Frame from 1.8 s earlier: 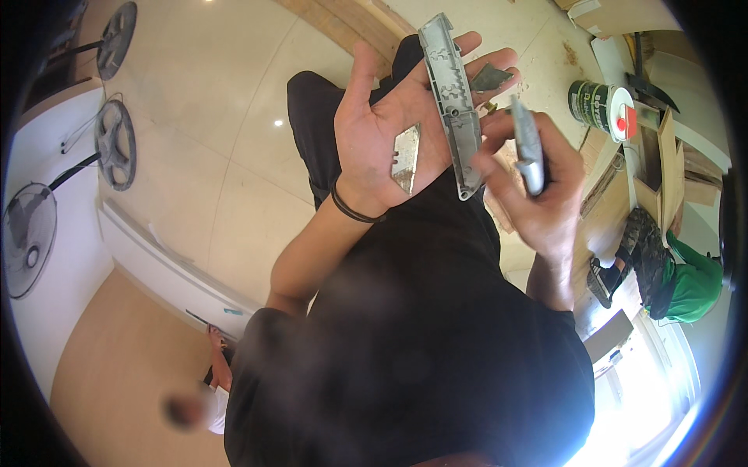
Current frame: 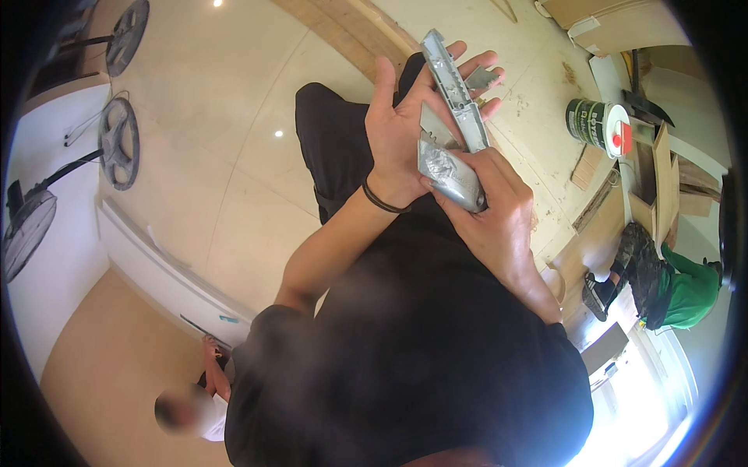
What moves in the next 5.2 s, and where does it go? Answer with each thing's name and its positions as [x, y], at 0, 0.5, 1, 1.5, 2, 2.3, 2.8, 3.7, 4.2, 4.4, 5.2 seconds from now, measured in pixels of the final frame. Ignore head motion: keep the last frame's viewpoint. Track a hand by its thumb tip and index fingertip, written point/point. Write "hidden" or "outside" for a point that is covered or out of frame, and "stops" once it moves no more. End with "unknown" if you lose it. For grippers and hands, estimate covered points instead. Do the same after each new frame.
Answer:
grey utility knife body half: [459, 103] [454, 101] [455, 111] [463, 123] [473, 132] [471, 132] [467, 132] [459, 106] [463, 122] stops
silver utility knife cover half: [452, 175] [524, 208] [527, 143] [538, 113] [529, 91] [518, 92] [530, 101] [450, 155] [525, 91] [517, 87] [508, 93]
trapezoid utility blade: [434, 124] [431, 121] [436, 130] [441, 142] [449, 150] [447, 149] [443, 146] [468, 114] [479, 98] [473, 94] [478, 92]
metal blade slider with brass button: [480, 77] [476, 76] [487, 84] [496, 102] [492, 109] [482, 112] [485, 116] [476, 106] hidden hidden hidden
left hand: [377, 57]/[468, 48] [371, 57]/[461, 45] [372, 59]/[465, 45] [394, 65]/[480, 65] [416, 70]/[493, 78] [451, 96]/[493, 78] [437, 85]/[494, 78] [409, 69]/[481, 66] [459, 91]/[481, 69] [456, 92]/[472, 73] [461, 95]/[479, 89]
right hand: [439, 187]/[451, 157] [480, 181]/[494, 173] [489, 153]/[503, 160] [493, 115]/[511, 106] [493, 110]/[494, 90] [481, 112]/[486, 89] [498, 108]/[501, 95] [451, 164]/[464, 143] [493, 107]/[489, 105] [486, 101]/[485, 98] [478, 101]/[481, 86]

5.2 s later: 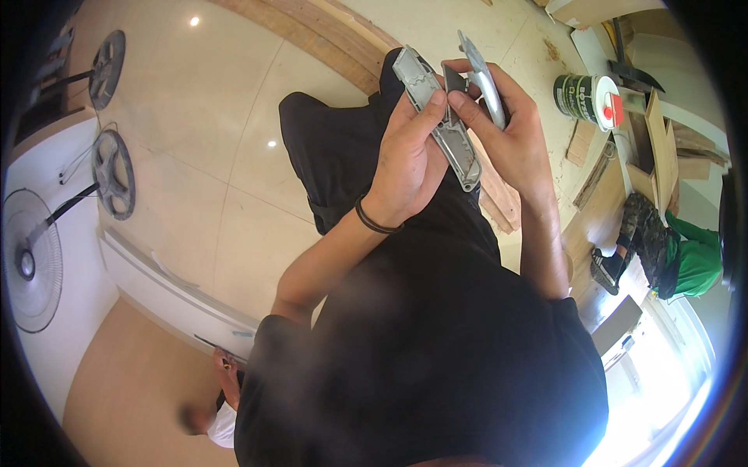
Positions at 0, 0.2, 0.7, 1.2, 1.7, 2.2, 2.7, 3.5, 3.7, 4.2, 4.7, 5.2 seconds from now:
grey utility knife body half: [442, 120] [444, 121] [442, 121] [428, 117] [432, 118] [414, 121] [424, 118] [414, 126] [415, 123] [405, 115] [405, 127] [418, 122]
silver utility knife cover half: [484, 81] [495, 72] [496, 64] [483, 64] [490, 78] [477, 82] [480, 105] [483, 105] [482, 100] [484, 73] [485, 70] [467, 61]
trapezoid utility blade: [453, 83] [466, 78] [457, 81] [444, 85] [451, 98] [446, 110] [450, 116] [447, 113] [448, 112] [450, 104] [441, 102] [426, 90]
metal blade slider with brass button: hidden [469, 113] [463, 115] [457, 117] [459, 122] [461, 126] [459, 130] [457, 135] [458, 133] [453, 130] [445, 129] [436, 116]
left hand: [434, 89]/[453, 80] [436, 90]/[454, 79] [414, 75]/[458, 69] [434, 102]/[441, 70] [444, 109]/[441, 78] [445, 119]/[433, 91] [449, 118]/[448, 102] [432, 110]/[439, 102] [438, 113]/[442, 101] [442, 121]/[435, 103] [389, 99]/[422, 90] [412, 103]/[414, 80]
right hand: [453, 93]/[456, 77] [462, 82]/[468, 76] [453, 90]/[462, 73] [445, 96]/[450, 77] [452, 105]/[453, 82] [445, 104]/[448, 96] [457, 99]/[450, 103] [458, 94]/[449, 98] [457, 95]/[449, 99] [456, 95]/[455, 96] [444, 108]/[450, 88] [431, 97]/[443, 75]

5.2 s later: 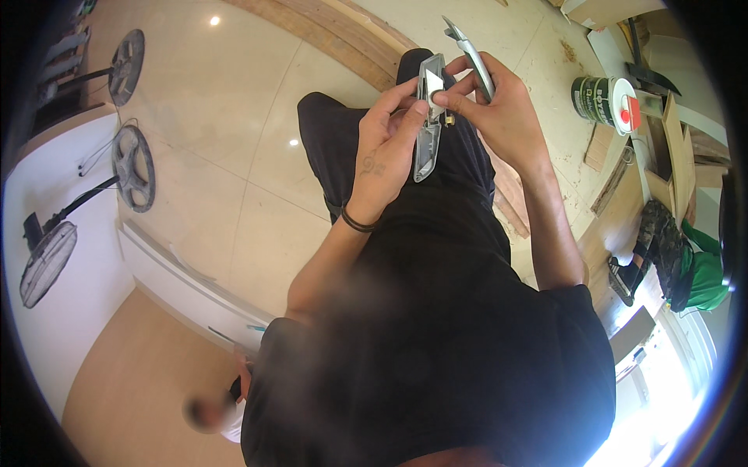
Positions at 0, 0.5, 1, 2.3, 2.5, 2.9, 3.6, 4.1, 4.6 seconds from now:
grey utility knife body half: [428, 121] [436, 117] [439, 116] [380, 85] [379, 77] [377, 59] [395, 124] [401, 137] [402, 163]
silver utility knife cover half: [475, 61] [490, 61] [483, 57] [415, 163] [417, 153] [410, 129] [438, 83] [443, 118] [453, 156]
trapezoid utility blade: [435, 90] [446, 84] [438, 78] [364, 86] [362, 79] [359, 69] [375, 74] [378, 84] [383, 112]
metal blade slider with brass button: [445, 116] [453, 106] [449, 104] [398, 99] [399, 93] [394, 76] [399, 105] [404, 119] [409, 154]
left hand: [421, 103]/[424, 80] [432, 101]/[430, 76] [434, 102]/[427, 77] [384, 108]/[362, 81] [380, 103]/[359, 77] [375, 88]/[355, 71] [377, 84]/[377, 93] [378, 94]/[382, 101] [384, 122]/[389, 123]
right hand: [440, 97]/[451, 75] [449, 87]/[458, 62] [443, 85]/[455, 67] [418, 114]/[424, 96] [417, 107]/[426, 86] [416, 99]/[418, 72] [397, 111]/[406, 96] [422, 133]/[415, 113] [426, 164]/[418, 147]

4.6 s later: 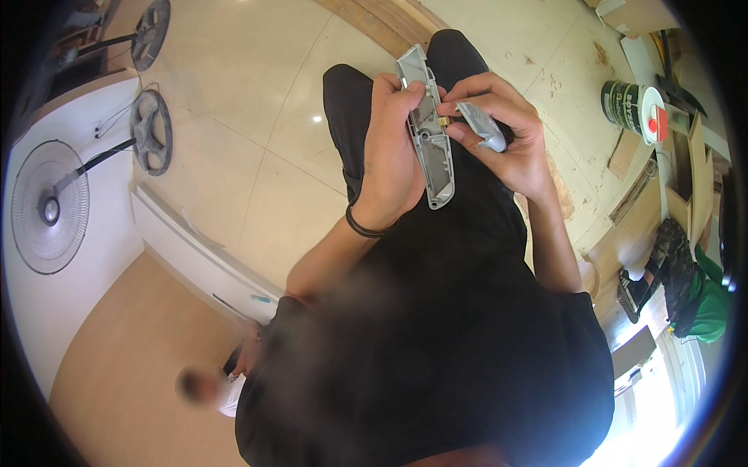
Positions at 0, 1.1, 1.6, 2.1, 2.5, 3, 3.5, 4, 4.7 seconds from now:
grey utility knife body half: [428, 127] [446, 173] [446, 167] [433, 157] [424, 137] [412, 104] [398, 91] [402, 78] [403, 76]
silver utility knife cover half: [482, 126] [503, 171] [513, 162] [495, 140] [481, 118] [483, 93] [481, 87] [433, 76] [485, 65]
trapezoid utility blade: [411, 72] [439, 117] [437, 117] [420, 111] [407, 92] [393, 62] [376, 53] [378, 50] [381, 46]
metal blade slider with brass button: [436, 119] [457, 160] [458, 163] [442, 147] [426, 122] [413, 90] [399, 77] [400, 72] [403, 65]
left hand: [412, 82]/[417, 85] [444, 129]/[436, 138] [436, 130]/[442, 133] [424, 123]/[430, 110] [413, 106]/[421, 86] [373, 73]/[403, 56] [352, 64]/[384, 50] [345, 54]/[399, 38] [333, 51]/[390, 38]
right hand: [453, 133]/[446, 113] [459, 167]/[462, 151] [457, 173]/[464, 150] [445, 161]/[456, 138] [492, 117]/[478, 96] [489, 89]/[461, 69] [502, 71]/[452, 67] [433, 102]/[444, 54] [503, 54]/[466, 44]

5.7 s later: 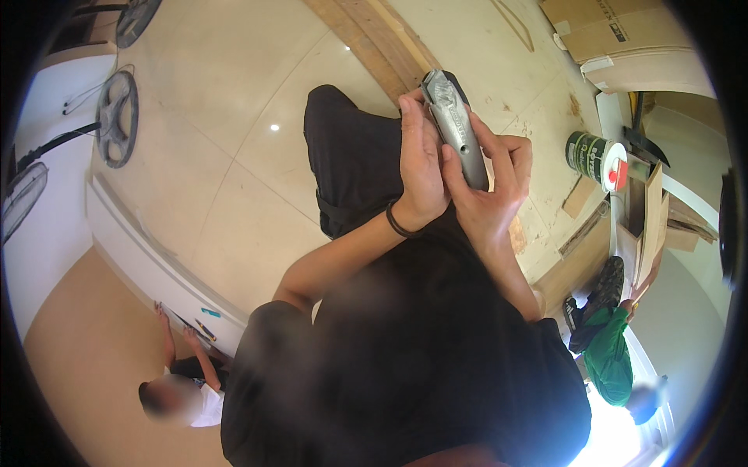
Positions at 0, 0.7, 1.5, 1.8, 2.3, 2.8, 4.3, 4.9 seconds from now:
grey utility knife body half: [438, 123] [448, 125] [453, 128] [456, 130] [478, 125] [477, 122] [479, 128] [479, 135]
silver utility knife cover half: [457, 131] [467, 131] [468, 132] [470, 131] [489, 122] [488, 120] [485, 125] [485, 134]
left hand: [394, 98]/[445, 89] [403, 100]/[452, 88] [408, 100]/[463, 95] [416, 102]/[467, 98] [451, 96]/[474, 100] [451, 86]/[486, 93] [462, 84]/[502, 94] [475, 95]/[492, 106]
right hand: [454, 149]/[476, 115] [462, 153]/[486, 119] [460, 155]/[483, 121] [465, 154]/[486, 116] [476, 155]/[503, 112] [471, 149]/[502, 107] [507, 161]/[471, 161] [485, 176]/[466, 175]

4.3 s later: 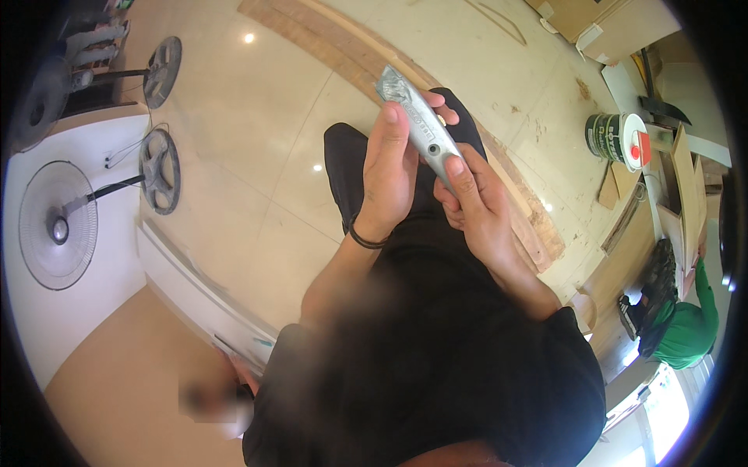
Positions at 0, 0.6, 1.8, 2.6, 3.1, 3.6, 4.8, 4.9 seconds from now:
grey utility knife body half: [418, 133] [422, 139] [473, 180] [469, 64] [481, 33] hidden hidden hidden
silver utility knife cover half: [423, 128] [429, 136] [478, 179] [473, 61] [485, 30] hidden hidden hidden
left hand: [376, 102]/[436, 95] [392, 106]/[433, 109] [473, 153]/[489, 166] [462, 59]/[470, 43] [442, 9]/outside unknown
right hand: [454, 156]/[429, 165] [441, 175]/[430, 179] [498, 192]/[434, 204] [477, 85]/[472, 87] [504, 26]/[462, 60] unknown

